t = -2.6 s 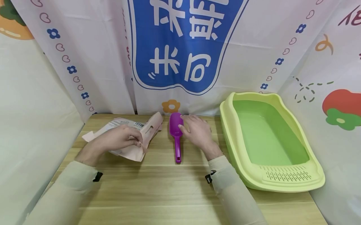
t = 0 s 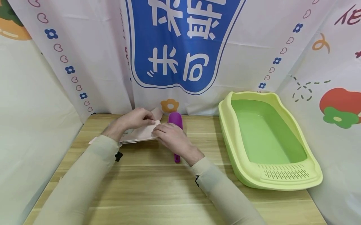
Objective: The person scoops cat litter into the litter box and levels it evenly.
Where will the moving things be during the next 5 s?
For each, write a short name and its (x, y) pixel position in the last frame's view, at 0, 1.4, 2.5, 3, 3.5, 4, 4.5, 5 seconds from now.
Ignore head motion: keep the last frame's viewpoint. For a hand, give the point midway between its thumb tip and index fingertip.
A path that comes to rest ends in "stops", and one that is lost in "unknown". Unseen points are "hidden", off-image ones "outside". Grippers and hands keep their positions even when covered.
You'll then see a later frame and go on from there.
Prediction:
pale pink cat litter bag: (138, 131) (139, 130) (150, 128) (157, 125) (158, 125) (159, 125) (156, 127) (155, 127)
black-and-white bag clip: hidden (121, 143) hidden (144, 123) (146, 120) (146, 124) (148, 122) (136, 121)
left hand: (150, 123) (141, 123) (144, 128) (145, 125) (146, 120) (144, 123) (139, 120) (128, 117)
right hand: (149, 136) (155, 130) (172, 122) (178, 119) stops

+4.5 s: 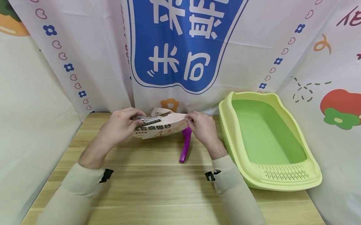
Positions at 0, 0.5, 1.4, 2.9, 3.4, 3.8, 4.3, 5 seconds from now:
black-and-white bag clip: (148, 121) (137, 120) (115, 119) (107, 134) (107, 134) (107, 135) (107, 135) hidden
left hand: (139, 119) (128, 116) (109, 115) (105, 128) (104, 127) (107, 122) (118, 120) (130, 126)

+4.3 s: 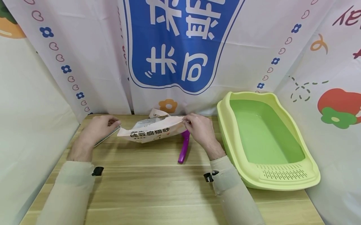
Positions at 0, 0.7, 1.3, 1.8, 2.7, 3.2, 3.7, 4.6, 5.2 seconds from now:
pale pink cat litter bag: (153, 128) (153, 128) (154, 128) (154, 128) (155, 126) (155, 126) (155, 127) (154, 123) (154, 116)
left hand: (116, 121) (128, 127) (132, 130) (130, 129) (130, 126) (130, 126) (135, 125) (142, 117) (136, 99)
right hand: (178, 121) (178, 121) (179, 121) (179, 121) (172, 112) (173, 115) (174, 117) (176, 117) (181, 118)

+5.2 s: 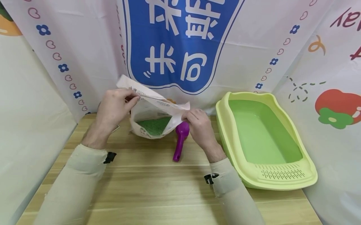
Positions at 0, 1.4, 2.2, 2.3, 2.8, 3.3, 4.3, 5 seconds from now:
pale pink cat litter bag: (153, 116) (150, 124) (153, 127) (153, 127) (154, 126) (154, 125) (152, 124) (145, 123)
left hand: (135, 98) (135, 107) (144, 113) (144, 113) (140, 110) (142, 111) (139, 109) (130, 109)
right hand: (180, 118) (176, 113) (179, 114) (179, 115) (179, 113) (181, 109) (171, 113) (162, 111)

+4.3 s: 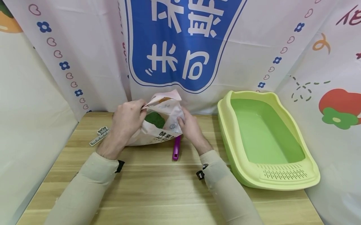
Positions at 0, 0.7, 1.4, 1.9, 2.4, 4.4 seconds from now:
pale pink cat litter bag: (154, 122) (146, 122) stops
purple plastic scoop: (177, 142) (177, 142) (177, 142) (177, 142) (177, 142) (182, 127)
left hand: (141, 108) (131, 107) stops
right hand: (173, 112) (164, 110) (162, 111) (168, 121) (172, 133) (173, 145)

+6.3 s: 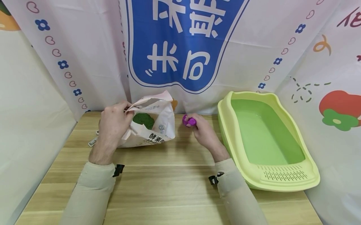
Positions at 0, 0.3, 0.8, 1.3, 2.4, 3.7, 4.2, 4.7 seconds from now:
purple plastic scoop: (188, 121) (191, 118) (194, 115) (196, 113) (186, 116) (169, 124) (169, 129) (169, 133)
left hand: (127, 108) (128, 108) (128, 108) (128, 108) (130, 109) (138, 116) (141, 118) (143, 119)
right hand: (182, 122) (186, 118) (191, 114) (196, 111) (196, 112) (169, 123) (168, 127) (167, 132)

